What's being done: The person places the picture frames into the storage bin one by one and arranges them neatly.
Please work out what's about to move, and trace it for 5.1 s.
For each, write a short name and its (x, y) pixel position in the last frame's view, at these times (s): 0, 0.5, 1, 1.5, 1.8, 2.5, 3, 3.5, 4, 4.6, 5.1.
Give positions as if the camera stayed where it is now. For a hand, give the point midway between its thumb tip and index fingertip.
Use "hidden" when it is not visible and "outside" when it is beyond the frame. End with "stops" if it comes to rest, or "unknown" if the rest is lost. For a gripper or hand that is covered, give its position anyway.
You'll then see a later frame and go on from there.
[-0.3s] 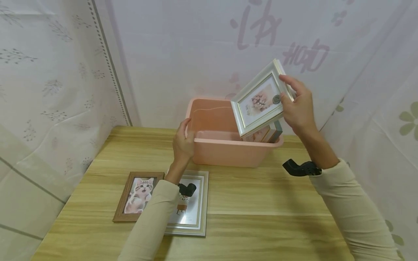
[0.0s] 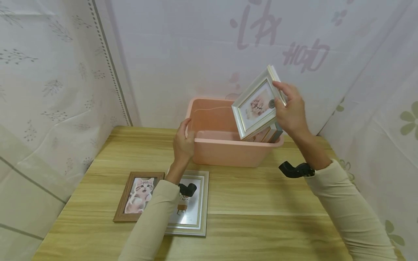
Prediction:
white picture frame with bouquet photo: (259, 104) (255, 111) (252, 117) (248, 122) (247, 123) (246, 122) (245, 121) (247, 121) (251, 122) stops
right hand: (272, 90) (265, 98) (259, 105) (253, 112) (250, 115) (245, 118) (243, 117) (245, 117) (250, 118) (248, 116) (243, 120)

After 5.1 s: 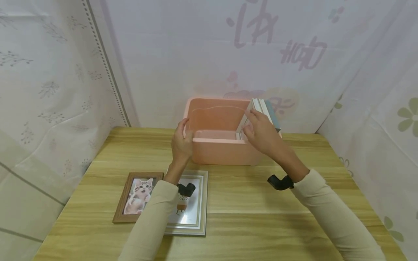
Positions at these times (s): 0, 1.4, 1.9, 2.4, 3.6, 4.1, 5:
cream picture frame with plant illustration: (185, 203) (185, 203) (185, 203) (185, 203) (200, 202) (210, 193) (229, 169)
right hand: (240, 119) (210, 163) (197, 175) (194, 178) (212, 177) (216, 163) (233, 143)

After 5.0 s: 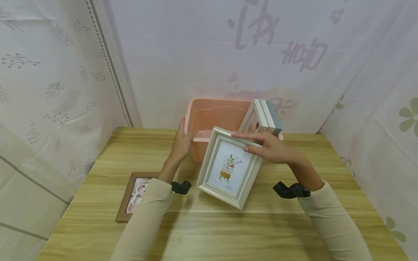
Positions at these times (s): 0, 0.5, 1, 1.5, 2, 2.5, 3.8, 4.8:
cream picture frame with plant illustration: (231, 168) (238, 148) (243, 137) (245, 132) (244, 127) (246, 112) (250, 104) (245, 115)
right hand: (235, 143) (246, 122) (254, 109) (257, 100) (256, 96) (261, 84) (264, 81) (252, 99)

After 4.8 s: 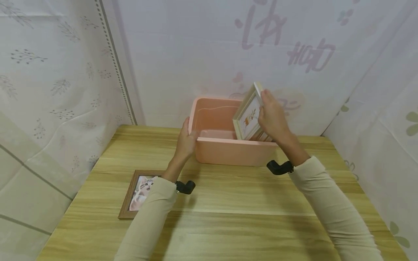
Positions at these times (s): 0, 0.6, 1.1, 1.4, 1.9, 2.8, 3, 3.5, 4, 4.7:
cream picture frame with plant illustration: (250, 115) (245, 119) (242, 121) (241, 121) (244, 122) (249, 123) stops
left hand: (188, 121) (187, 121) (187, 121) (187, 121) (187, 122) (187, 122) (187, 122) (188, 122) (174, 134) (156, 169)
right hand: (257, 100) (249, 110) (243, 115) (241, 117) (246, 117) (256, 114) (266, 118) (267, 124) stops

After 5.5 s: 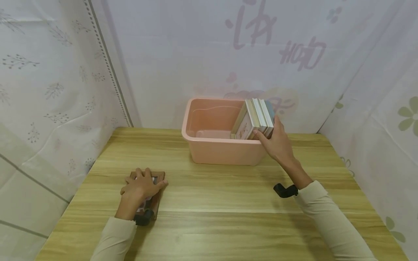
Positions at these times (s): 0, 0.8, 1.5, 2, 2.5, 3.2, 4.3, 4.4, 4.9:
brown wooden picture frame with kitten photo: (141, 196) (144, 190) (154, 154) (167, 134) (182, 117) (205, 107) (222, 109) (223, 110) (228, 120)
left hand: (151, 178) (151, 174) (158, 136) (169, 116) (186, 99) (210, 94) (227, 97) (229, 99) (233, 113)

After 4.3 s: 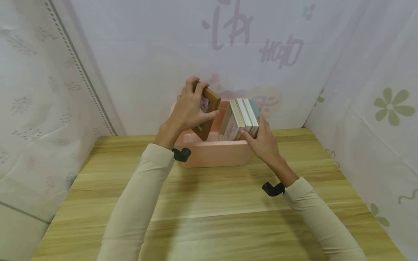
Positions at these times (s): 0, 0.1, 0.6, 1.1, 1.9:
brown wooden picture frame with kitten photo: (203, 111) (205, 113) (211, 122) (216, 126) (221, 130)
left hand: (209, 98) (211, 100) (217, 114) (221, 124) (221, 134)

